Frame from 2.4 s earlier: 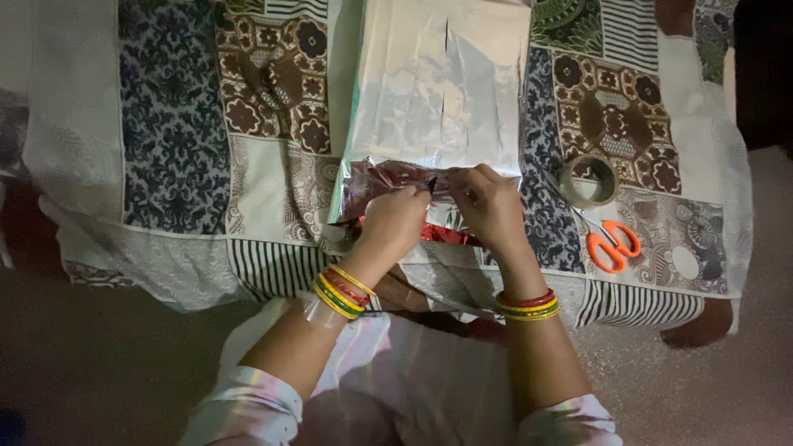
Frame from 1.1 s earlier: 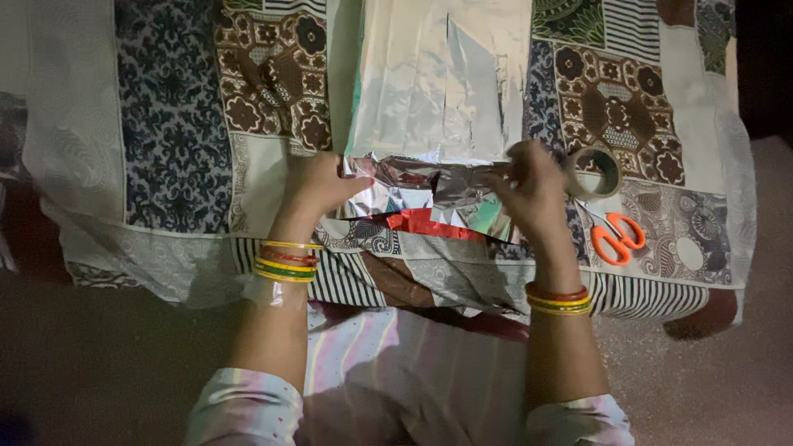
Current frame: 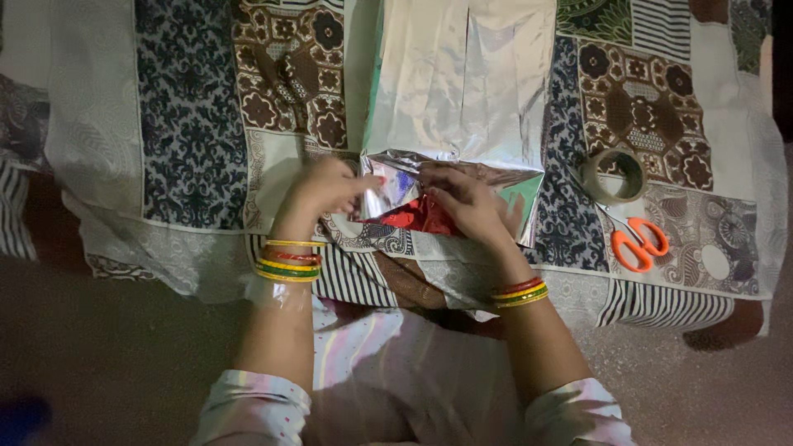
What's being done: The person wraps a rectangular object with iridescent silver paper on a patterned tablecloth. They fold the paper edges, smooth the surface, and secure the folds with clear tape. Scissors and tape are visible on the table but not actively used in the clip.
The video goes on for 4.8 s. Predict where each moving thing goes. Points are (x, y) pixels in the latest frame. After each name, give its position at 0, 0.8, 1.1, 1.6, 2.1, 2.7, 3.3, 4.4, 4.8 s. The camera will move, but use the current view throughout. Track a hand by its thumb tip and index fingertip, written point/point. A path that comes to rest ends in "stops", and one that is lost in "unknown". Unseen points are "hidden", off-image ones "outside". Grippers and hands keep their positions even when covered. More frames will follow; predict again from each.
left hand: (380, 184)/(350, 200) (384, 185)/(375, 196) (389, 176)/(384, 185) (378, 183)/(374, 188) (391, 178)/(396, 179) (408, 190)/(417, 174) (410, 176)/(417, 172) (446, 189)/(451, 180) (445, 189)/(448, 177)
right hand: (431, 190)/(423, 172) (430, 193)/(421, 178) (428, 194)/(420, 180) (418, 215)/(405, 196) (417, 216)/(408, 197) (423, 213)/(416, 202) (563, 160)/(562, 147) (491, 187)/(574, 136) (507, 193)/(578, 136)

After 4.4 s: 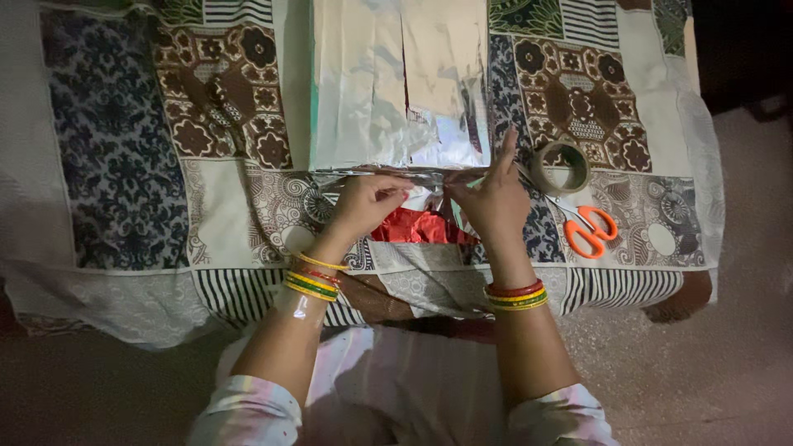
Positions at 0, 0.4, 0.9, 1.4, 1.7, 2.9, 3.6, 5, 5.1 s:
left hand: (405, 194)/(409, 184) (404, 194)/(407, 182) (407, 196)/(410, 182) (409, 198)/(412, 187) (408, 198)/(411, 188) (398, 193)/(409, 182) (398, 186)/(406, 180) (368, 201)/(354, 182) (371, 194)/(357, 184)
right hand: (450, 187)/(521, 130) (466, 191)/(526, 129) (480, 210)/(483, 196) (476, 195)/(484, 196) (468, 189)/(479, 186) (434, 223)/(416, 193) (436, 214)/(428, 197) (448, 181)/(447, 176) (447, 181)/(446, 176)

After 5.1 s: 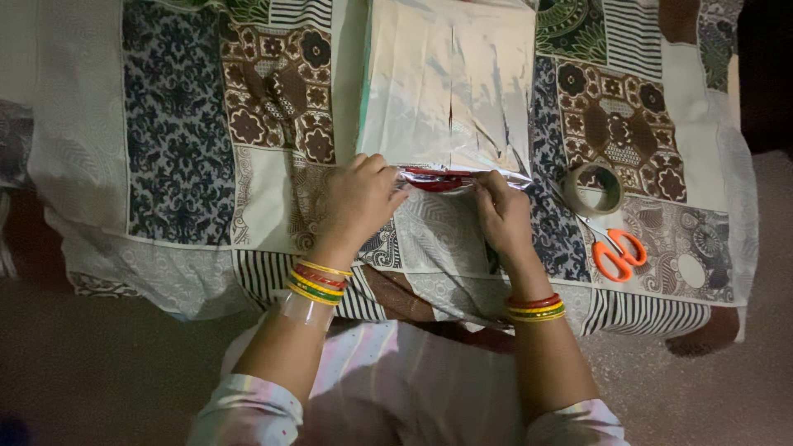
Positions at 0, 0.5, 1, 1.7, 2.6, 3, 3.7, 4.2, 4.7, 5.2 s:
left hand: (406, 193)/(393, 182) (400, 179)/(397, 172) (397, 168)/(395, 161) (391, 175)/(396, 168) (402, 183)/(401, 178) (401, 181)/(397, 177) (397, 185)/(394, 185) (403, 182)/(396, 179) (407, 179)/(399, 173) (450, 227)/(449, 196)
right hand: (481, 188)/(480, 183) (477, 192)/(480, 187) (475, 187)/(480, 184) (477, 194)/(469, 187) (465, 199)/(464, 189) (468, 200)/(465, 187) (473, 208)/(464, 196) (470, 201)/(467, 187) (463, 190)/(467, 180) (458, 182)/(465, 174)

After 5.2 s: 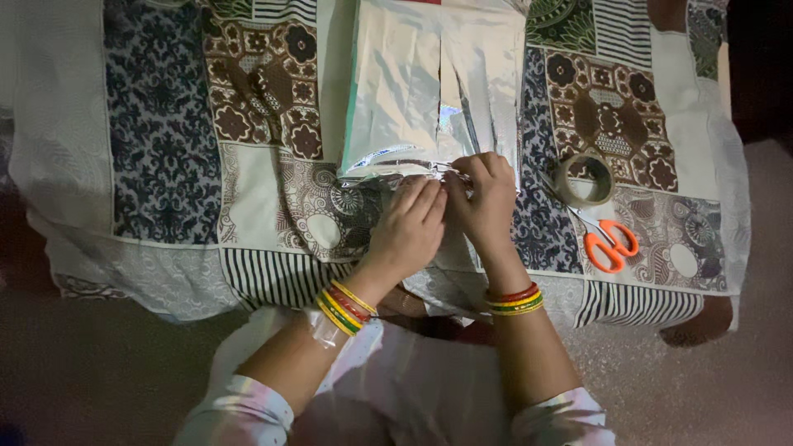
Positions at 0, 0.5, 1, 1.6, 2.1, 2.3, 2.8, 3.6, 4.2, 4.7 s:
strip of clear tape: hidden hidden (321, 314) (329, 316) (330, 316) (331, 316) (329, 308) (324, 286) (460, 193) (455, 188)
left hand: (442, 221)/(441, 190) (436, 218)/(440, 185) (442, 211)/(444, 183) (447, 211)/(446, 182) (448, 215)/(446, 183) (448, 217)/(447, 183) (448, 216)/(447, 182) (444, 221)/(445, 180) (436, 214)/(441, 184) (416, 196)/(431, 154)
right hand: (450, 175)/(457, 168) (465, 175)/(463, 165) (358, 290)/(344, 270) (321, 303)/(315, 287) (325, 300)/(325, 286) (324, 302)/(328, 285) (324, 281)/(323, 275) (338, 277)/(331, 271) (494, 182)/(484, 183) (468, 203)/(481, 200)

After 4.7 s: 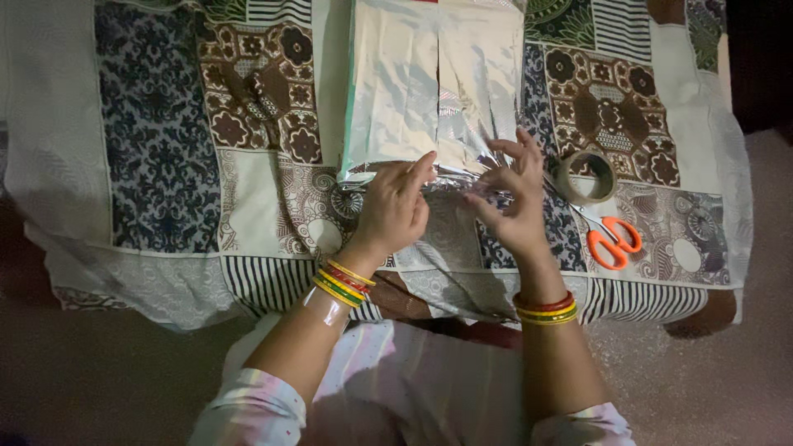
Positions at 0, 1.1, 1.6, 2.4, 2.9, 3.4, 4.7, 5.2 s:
box wrapped in iridescent silver paper: (432, 92) (435, 90) (437, 90) (436, 91) (436, 92) (439, 90) (405, 79) (395, 90)
left hand: (417, 194)/(432, 150) (437, 194)/(442, 153) (436, 196)/(450, 181) (418, 182)/(427, 167) (338, 139)/(332, 126) (333, 134)/(329, 142) (366, 173)/(342, 142) (270, 128)/(230, 118)
right hand: (469, 199)/(482, 196) (451, 187)/(472, 172) (472, 170)/(486, 150) (482, 177)/(479, 171) (470, 175)/(474, 170) (548, 158)/(534, 144) (489, 148)/(462, 131) (443, 235)/(418, 206)

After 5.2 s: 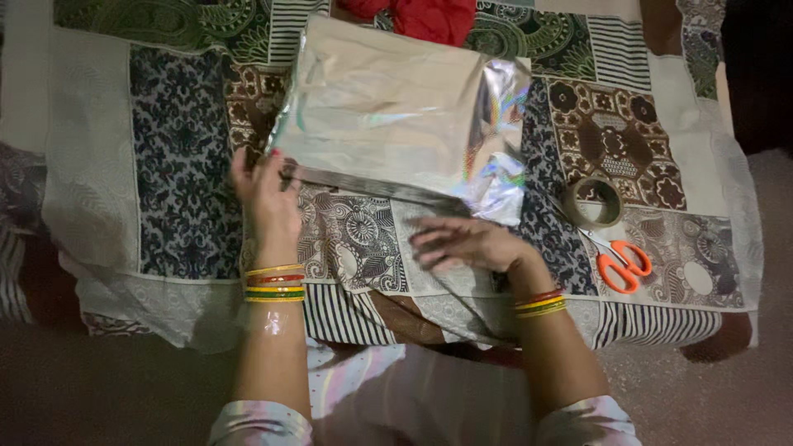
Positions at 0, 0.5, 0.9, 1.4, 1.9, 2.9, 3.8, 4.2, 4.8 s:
box wrapped in iridescent silver paper: (394, 119) (388, 115) (394, 115) (396, 119) (397, 119) (419, 116) (415, 113) (413, 110) (406, 113)
left hand: (279, 157)/(244, 149) (388, 181)/(379, 181) (395, 187)/(382, 175) (305, 154)/(297, 142) (308, 154)/(332, 148) (345, 164)/(321, 165) (421, 212)/(422, 193) (439, 220)/(436, 198) (438, 222)/(434, 202)
right hand: (444, 253)/(419, 226) (479, 251)/(463, 247) (527, 221)/(515, 219) (555, 208)/(548, 198) (514, 166)/(489, 158) (536, 170)/(533, 186) (509, 184)/(507, 195) (511, 180)/(519, 185) (490, 201)/(513, 176)

